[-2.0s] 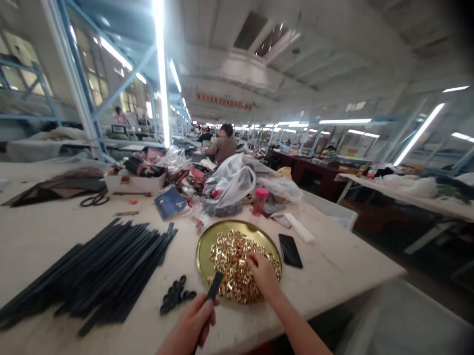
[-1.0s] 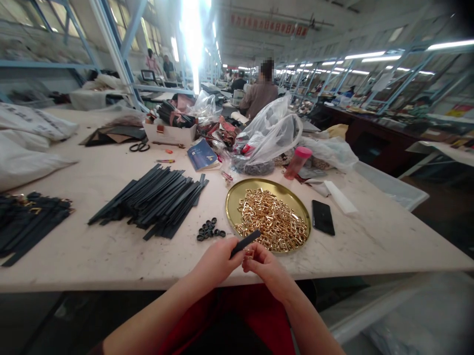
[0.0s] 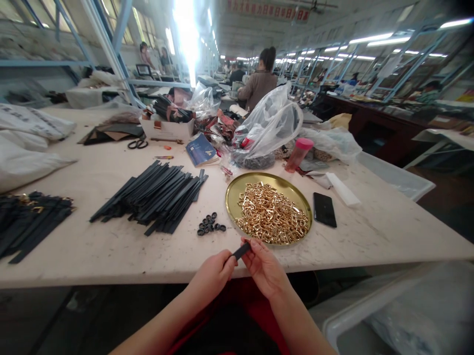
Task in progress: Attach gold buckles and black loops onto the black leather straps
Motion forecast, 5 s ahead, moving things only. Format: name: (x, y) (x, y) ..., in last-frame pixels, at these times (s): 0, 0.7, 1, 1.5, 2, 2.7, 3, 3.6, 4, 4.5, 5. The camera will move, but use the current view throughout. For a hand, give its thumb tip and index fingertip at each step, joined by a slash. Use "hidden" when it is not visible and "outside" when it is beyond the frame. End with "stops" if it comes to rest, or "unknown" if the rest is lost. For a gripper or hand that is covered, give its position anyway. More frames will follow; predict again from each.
black leather strap: (237, 254) (236, 254) (232, 255) (226, 268) (217, 250) (221, 249) (224, 258) (217, 265) (222, 269) (227, 281) (221, 272)
gold buckle: (245, 243) (238, 261) (233, 261) (229, 265) hidden hidden hidden (232, 264) (245, 263) (247, 275) (240, 266)
small black loop: hidden hidden hidden hidden (229, 243) (232, 242) (233, 252) (234, 268) (231, 267) (233, 280) (227, 274)
left hand: (235, 256)/(234, 270) (238, 260)/(235, 268) (234, 263)/(232, 268) (230, 267)/(227, 277) (217, 253)/(221, 250) (226, 249)/(225, 257) (228, 259)/(231, 260) (229, 264)/(222, 262) (229, 274)/(230, 268) (233, 283)/(234, 274) (229, 273)/(230, 270)
right hand: (253, 240)/(254, 240) (242, 256)/(240, 258) (238, 257)/(237, 260) (237, 268)/(238, 267) (226, 238)/(224, 243) (233, 243)/(234, 241) (234, 252)/(232, 251) (233, 262)/(231, 268) (234, 259)/(240, 257) (235, 271)/(233, 276) (231, 264)/(224, 264)

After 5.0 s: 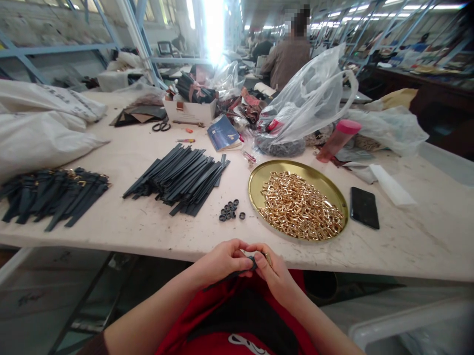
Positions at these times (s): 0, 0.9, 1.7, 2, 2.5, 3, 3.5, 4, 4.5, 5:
black leather strap: (250, 261) (220, 238) (212, 237) stops
black leather strap: hidden hidden (254, 239) (243, 244) (208, 257) (219, 259) (233, 264) (239, 235) (216, 263) (212, 274)
gold buckle: (266, 256) hidden hidden (251, 235) stops
small black loop: (253, 262) (238, 237) hidden hidden hidden hidden hidden hidden (245, 235) (245, 235)
small black loop: hidden hidden hidden hidden hidden (248, 220) (251, 227) (247, 225) (224, 231) (219, 240)
left hand: (256, 263)/(255, 259) (194, 183)/(196, 184) (231, 229)/(232, 222) (234, 237)/(234, 222) (217, 235)/(226, 228) (230, 241)/(234, 249) (246, 244)/(250, 242) (242, 233)/(246, 237) (226, 239)/(231, 232) (221, 251)/(231, 236)
right hand: (257, 253)/(248, 252) (244, 237)/(243, 231) (262, 245)/(266, 248) (252, 257)/(252, 261) (241, 219)/(236, 219) (248, 221)/(247, 217) (250, 231)/(247, 228) (250, 223)/(247, 228) (247, 210)/(246, 204) (244, 207)/(242, 205)

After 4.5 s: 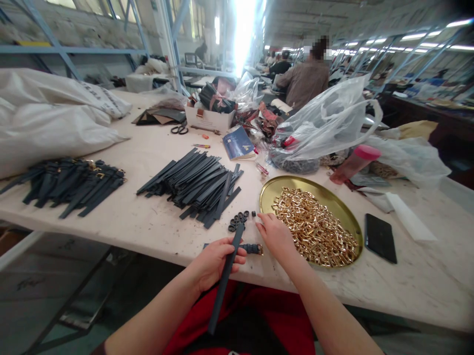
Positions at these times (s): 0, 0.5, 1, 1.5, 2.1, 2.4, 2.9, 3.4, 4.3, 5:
black leather strap: (226, 276) (222, 288) (245, 252) (261, 260) (253, 243) (256, 243) (262, 247) (263, 258) (265, 275) (262, 277)
gold buckle: hidden hidden hidden hidden hidden hidden (278, 239) (271, 252) (261, 278) (255, 274)
small black loop: (236, 243) (233, 252) hidden hidden hidden hidden hidden hidden hidden hidden
small black loop: (253, 214) (255, 220) (256, 241) (267, 261) hidden hidden hidden hidden hidden hidden
left hand: (238, 251)/(243, 244) (234, 264)/(244, 249) (245, 252)/(246, 264) (257, 260)/(259, 248) (253, 241)/(252, 253) (256, 244)/(256, 254) (264, 247)/(262, 257) (270, 263)/(268, 267) (268, 285)/(260, 295) (260, 283)/(252, 294)
right hand: (259, 223)/(258, 217) (256, 220)/(254, 217) (262, 240)/(262, 240) (260, 266)/(264, 244) (277, 223)/(279, 228) (275, 222)/(277, 226) (279, 241)/(280, 244) (276, 252)/(274, 254) (266, 275)/(266, 284) (263, 279)/(264, 278)

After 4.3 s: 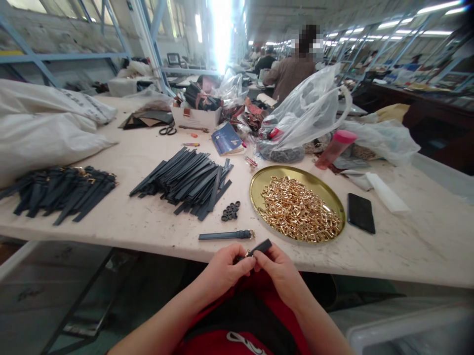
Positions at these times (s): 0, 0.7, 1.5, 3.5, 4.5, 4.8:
black leather strap: (253, 252) (250, 254) (215, 221) (244, 246) (234, 242) (241, 252)
gold buckle: (250, 255) (244, 253) hidden hidden (255, 240) (263, 254)
small black loop: hidden hidden (237, 213) (245, 236) (245, 247) (255, 255)
left hand: (255, 259)/(249, 270) (248, 259)/(242, 269) (222, 229)/(223, 235) (243, 246)/(246, 243) (244, 251)/(245, 247) (248, 263)/(252, 255)
right hand: (254, 252)/(255, 260) (251, 256)/(253, 255) (236, 214)/(236, 213) (249, 237)/(245, 235) (248, 241)/(254, 247) (251, 254)/(249, 254)

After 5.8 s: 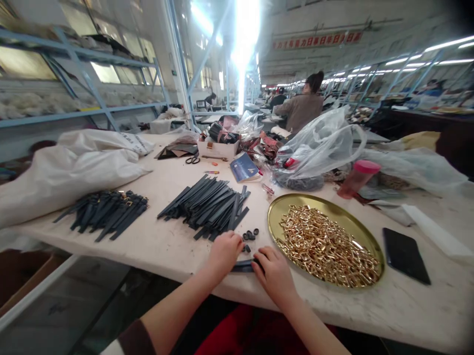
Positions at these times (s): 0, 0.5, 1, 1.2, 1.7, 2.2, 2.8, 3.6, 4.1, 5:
black leather strap: (243, 263) (246, 255) (254, 258) stops
black leather strap: hidden (232, 210) (228, 271) (231, 277) (241, 285) (258, 279) (264, 286) (245, 286) (259, 260) (264, 267)
gold buckle: hidden hidden hidden hidden hidden hidden hidden hidden (277, 251) (279, 277)
small black loop: hidden hidden (254, 231) (257, 231) (269, 252) (274, 264) (266, 260) (255, 255) hidden hidden
small black loop: hidden hidden hidden hidden hidden (285, 264) (270, 282) (257, 251) hidden hidden
left hand: (244, 240)/(241, 243) (226, 215)/(224, 214) (244, 247)/(242, 230) (247, 252)/(241, 234) (260, 262)/(266, 262) (272, 277)/(278, 272) (271, 284)/(275, 298) (259, 260)/(262, 261) (266, 268)/(266, 261) (273, 275)/(271, 282)
right hand: (256, 259)/(253, 254) (259, 257)/(259, 246) (258, 232)/(254, 229) (258, 231)/(256, 231) (272, 251)/(276, 257) (289, 263)/(283, 257) (274, 282)/(270, 277) (277, 240)/(281, 242) (276, 243)/(278, 247) (282, 269)/(275, 286)

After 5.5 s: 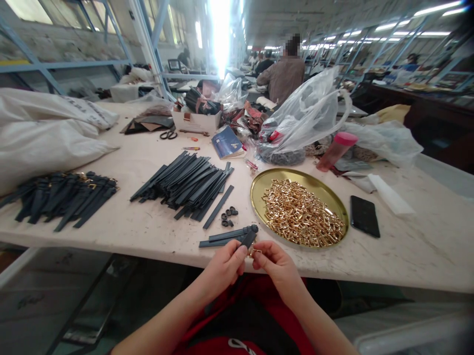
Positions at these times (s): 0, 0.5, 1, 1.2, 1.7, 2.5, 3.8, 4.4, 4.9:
black leather strap: (242, 248) (246, 265) (253, 260) (251, 260) (250, 263) (252, 274) (213, 237) (236, 243) (244, 255)
gold buckle: (253, 251) (252, 259) (246, 262) (245, 265) (242, 267) (243, 276) hidden hidden (243, 256)
small black loop: hidden hidden hidden hidden hidden hidden (229, 219) (246, 239) (251, 250)
left hand: (246, 248)/(245, 261) (253, 269)/(253, 274) (254, 264)/(251, 272) (250, 264)/(247, 274) (248, 269)/(245, 283) (248, 280)/(245, 296) (214, 237)/(216, 244) (236, 244)/(237, 255) (244, 260)/(248, 248)
right hand: (254, 252)/(256, 248) (254, 262)/(254, 261) (259, 255)/(256, 265) (251, 264)/(250, 262) (249, 270)/(249, 268) (251, 279)/(251, 280) (232, 219)/(231, 221) (245, 240)/(236, 238) (254, 249)/(250, 248)

